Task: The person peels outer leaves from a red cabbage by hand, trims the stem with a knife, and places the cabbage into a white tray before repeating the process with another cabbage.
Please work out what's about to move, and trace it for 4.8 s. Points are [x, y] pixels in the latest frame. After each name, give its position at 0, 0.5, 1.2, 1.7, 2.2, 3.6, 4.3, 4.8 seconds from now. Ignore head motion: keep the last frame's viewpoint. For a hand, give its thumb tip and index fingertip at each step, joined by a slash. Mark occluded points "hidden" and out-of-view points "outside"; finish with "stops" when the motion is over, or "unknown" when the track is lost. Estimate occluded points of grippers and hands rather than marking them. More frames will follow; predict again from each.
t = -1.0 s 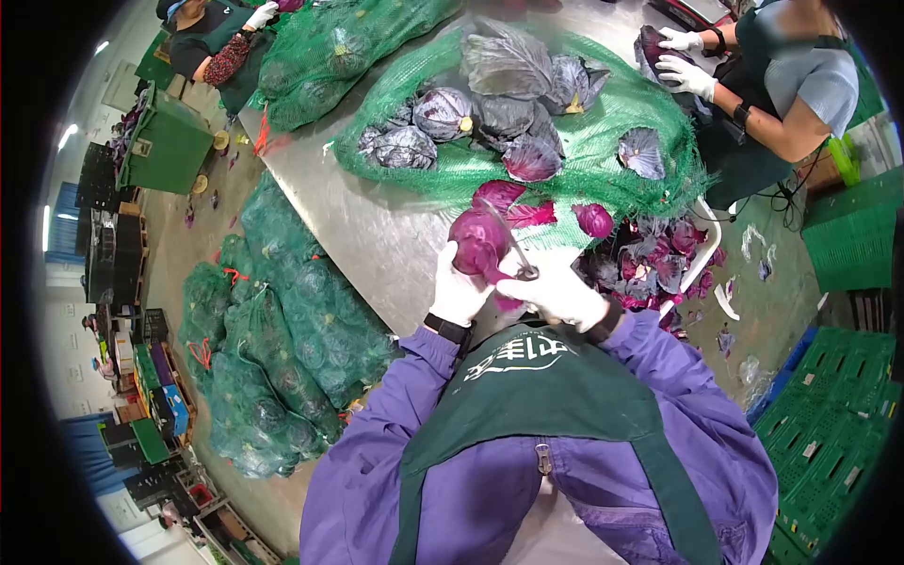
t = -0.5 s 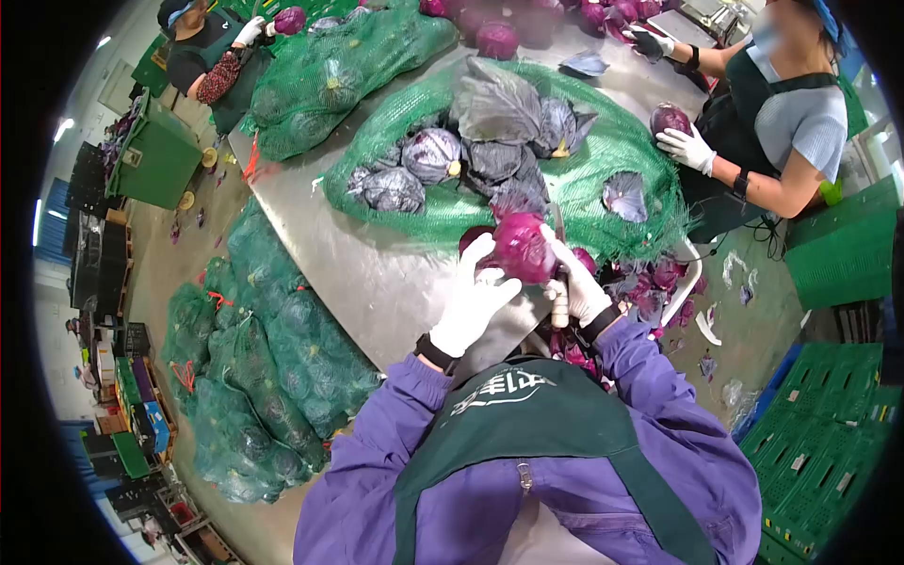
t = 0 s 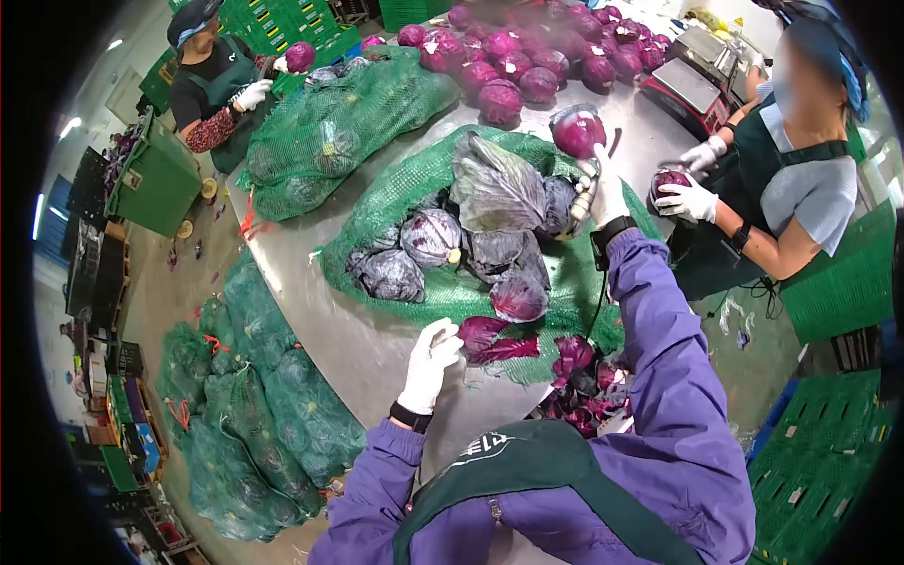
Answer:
peeled red cabbage: [578, 131] [545, 129] stops
red cabbage with large outer leaves: [497, 186] [464, 300] [489, 392] [486, 400] [487, 395] [477, 393] [478, 386] [475, 400]
trimming knife: [606, 160] [571, 231] [517, 330] [544, 395] [529, 406] hidden [501, 344] [614, 331]
curled magenta cabbage leaf: hidden hidden hidden hidden hidden hidden [497, 384] [579, 332]
left hand: [455, 346]/[449, 322] [428, 314]/[425, 304] [481, 397]/[482, 382] [499, 411]/[462, 375] [505, 403]/[465, 367] [469, 374]/[451, 363] [463, 386]/[448, 368] [485, 421]/[455, 381]
right hand: [592, 149]/[575, 158] [504, 263]/[501, 243] [504, 347]/[506, 349] [541, 421]/[537, 402] [531, 402]/[532, 399] [492, 398]/[495, 370] [502, 362]/[506, 359] [582, 340]/[583, 339]

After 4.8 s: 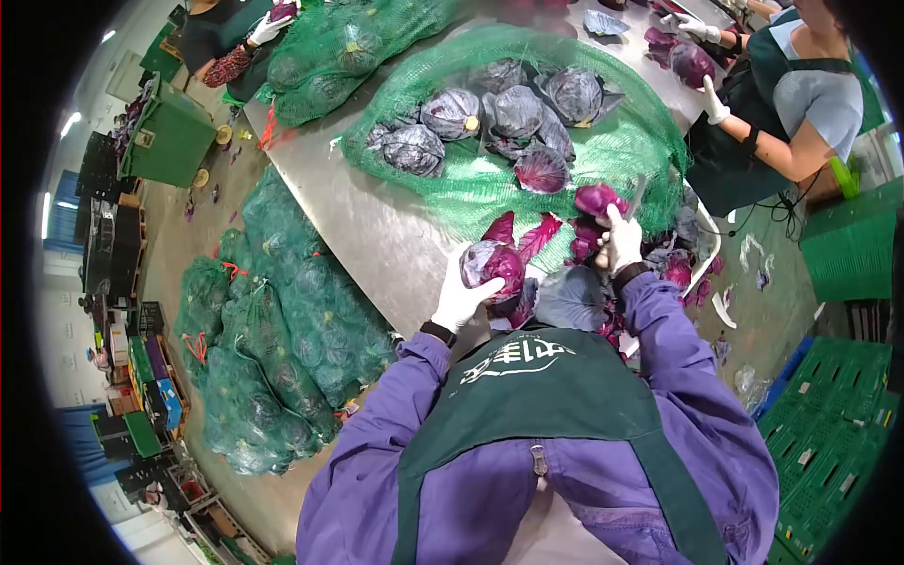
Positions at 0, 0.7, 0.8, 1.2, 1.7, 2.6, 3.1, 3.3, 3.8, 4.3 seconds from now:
red cabbage with large outer leaves: [493, 270] [501, 275] [503, 275] [467, 264] [481, 242] [471, 259] [484, 258] stops
trimming knife: [634, 202] [560, 209] [564, 205] [582, 189] hidden hidden hidden hidden [497, 209] hidden
left hand: [503, 283]/[472, 242] [507, 303]/[483, 243] [510, 301]/[483, 244] [437, 257]/[462, 268] [497, 257]/[453, 222] [489, 273]/[451, 237] [497, 276]/[464, 233] [496, 276]/[465, 230] [498, 283]/[467, 223] [498, 281]/[469, 220]
right hand: [603, 208]/[603, 212] [541, 228]/[549, 214] [517, 249]/[525, 232] [570, 214]/[578, 202] [506, 248]/[508, 219] [515, 236]/[520, 231] [507, 253]/[504, 237] [508, 255]/[509, 241] [512, 238]/[515, 235] [510, 252]/[515, 241]

